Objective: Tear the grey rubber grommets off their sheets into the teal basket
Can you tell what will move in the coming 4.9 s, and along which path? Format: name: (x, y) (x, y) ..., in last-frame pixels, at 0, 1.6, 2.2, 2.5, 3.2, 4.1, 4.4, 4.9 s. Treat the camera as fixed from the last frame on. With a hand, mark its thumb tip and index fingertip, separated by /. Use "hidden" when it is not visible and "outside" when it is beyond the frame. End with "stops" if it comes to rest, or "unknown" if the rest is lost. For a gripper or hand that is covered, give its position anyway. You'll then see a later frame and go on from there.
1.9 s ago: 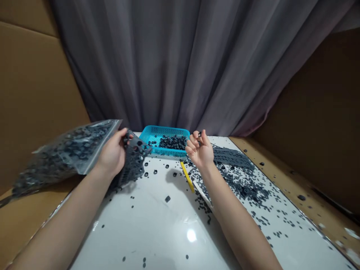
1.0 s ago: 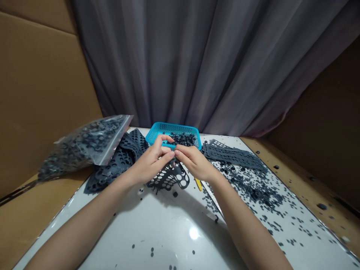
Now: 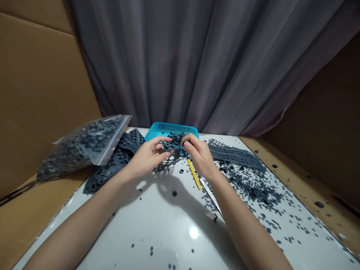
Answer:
nearly stripped grey rubber sheet: (170, 157) (173, 162) (170, 172) (169, 175) (168, 179) (150, 153) (155, 162) (165, 164)
left hand: (171, 153)/(172, 141) (173, 148)/(171, 140) (171, 145)/(165, 157) (172, 146)/(168, 151) (175, 157)/(168, 166) (146, 128)/(149, 135) (152, 134)/(153, 137) (168, 144)/(164, 132)
right hand: (186, 141)/(184, 145) (176, 141)/(177, 150) (175, 142)/(176, 152) (176, 143)/(180, 151) (173, 157)/(181, 164) (201, 131)/(192, 147) (203, 130)/(191, 149) (183, 130)/(184, 133)

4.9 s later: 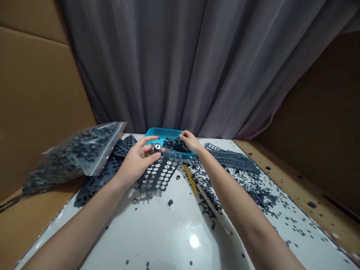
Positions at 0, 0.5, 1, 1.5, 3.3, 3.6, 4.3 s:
nearly stripped grey rubber sheet: (159, 173) (161, 172) (155, 184) (151, 176) (252, 169) (252, 169) hidden
grey rubber sheet full of grommets: hidden hidden hidden hidden (124, 167) (124, 167) (126, 176)
left hand: (162, 151)/(159, 139) (163, 159)/(164, 144) (161, 155)/(151, 153) (141, 144)/(133, 143) (222, 160)/(226, 148) (192, 185)/(195, 171) (135, 156)/(138, 154)
right hand: (178, 136)/(179, 138) (162, 153)/(170, 156) (161, 153)/(168, 163) (179, 138)/(180, 154) (253, 157)/(257, 154) unknown

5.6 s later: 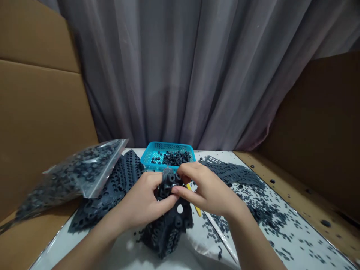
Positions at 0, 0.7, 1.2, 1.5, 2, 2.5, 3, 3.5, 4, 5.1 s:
grey rubber sheet full of grommets: (169, 214) (160, 223) (154, 228) (153, 232) (158, 215) (155, 215) (156, 213) (162, 213) (157, 220) (161, 198)
right hand: (173, 188)/(183, 186) (195, 151)/(198, 165) (167, 181)/(178, 185) (169, 182)/(183, 190) (184, 148)/(187, 153) (168, 182)/(175, 179) (168, 180)/(175, 184) (174, 177)/(184, 183) (200, 156)/(201, 167) (178, 159)/(179, 155)

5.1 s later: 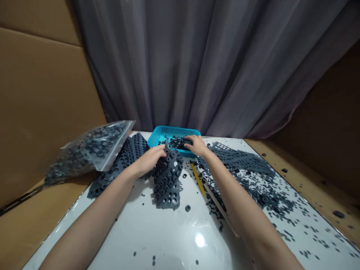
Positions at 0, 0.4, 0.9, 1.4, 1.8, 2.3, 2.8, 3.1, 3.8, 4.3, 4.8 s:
grey rubber sheet full of grommets: (168, 176) (170, 182) (174, 188) (173, 177) (173, 181) (172, 183) (173, 170) (154, 157) (166, 163) (170, 172) (171, 173)
left hand: (169, 152)/(171, 155) (175, 161)/(171, 151) (176, 168)/(172, 161) (174, 153)/(170, 149) (173, 154)/(173, 148) (179, 160)/(174, 150) (171, 149)/(163, 141) (146, 131)/(141, 127) (164, 150)/(163, 133) (172, 162)/(175, 143) (173, 157)/(169, 146)
right hand: (185, 143)/(186, 139) (173, 162)/(179, 162) (175, 163)/(182, 172) (198, 140)/(198, 150) (182, 156)/(183, 156) (179, 157)/(183, 164) (195, 138)/(195, 148) (198, 138)/(194, 152) (185, 131)/(184, 130) (175, 157)/(177, 157) (177, 158)/(184, 161)

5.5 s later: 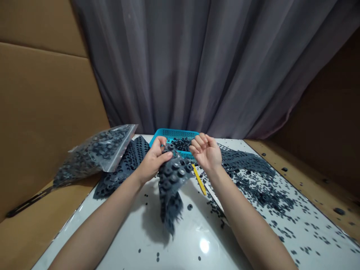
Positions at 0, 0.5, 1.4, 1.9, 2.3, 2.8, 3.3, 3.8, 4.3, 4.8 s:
grey rubber sheet full of grommets: (172, 182) (173, 177) (162, 167) (169, 164) (172, 176) (158, 162) (173, 162) (168, 174) (166, 168) (154, 163)
left hand: (173, 152)/(165, 146) (179, 162)/(171, 155) (163, 142)/(157, 141) (166, 156)/(165, 142) (175, 160)/(174, 150) (156, 136)/(151, 136) (170, 150)/(166, 142) (174, 154)/(170, 147) (168, 147)/(159, 144) (152, 135)/(147, 133)
right hand: (203, 133)/(205, 143) (175, 156)/(180, 161) (192, 138)/(193, 147) (181, 138)/(183, 140) (171, 155)/(178, 161) (200, 128)/(199, 142) (179, 144)/(182, 149) (173, 153)/(180, 160) unknown

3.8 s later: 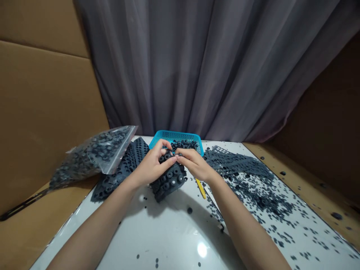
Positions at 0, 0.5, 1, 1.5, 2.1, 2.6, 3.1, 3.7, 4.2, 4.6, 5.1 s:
grey rubber sheet full of grommets: (169, 177) (167, 172) (155, 166) (165, 158) (168, 170) (168, 187) (174, 179) (176, 178) (170, 181) (150, 167) (165, 158)
left hand: (176, 158)/(171, 150) (170, 150)/(161, 147) (154, 138)/(149, 136) (164, 154)/(163, 138) (174, 160)/(173, 147) (171, 153)/(169, 144) (174, 160)/(174, 151) (178, 159)/(176, 153) (168, 148)/(163, 147) (149, 134)/(151, 136) (165, 150)/(164, 135)

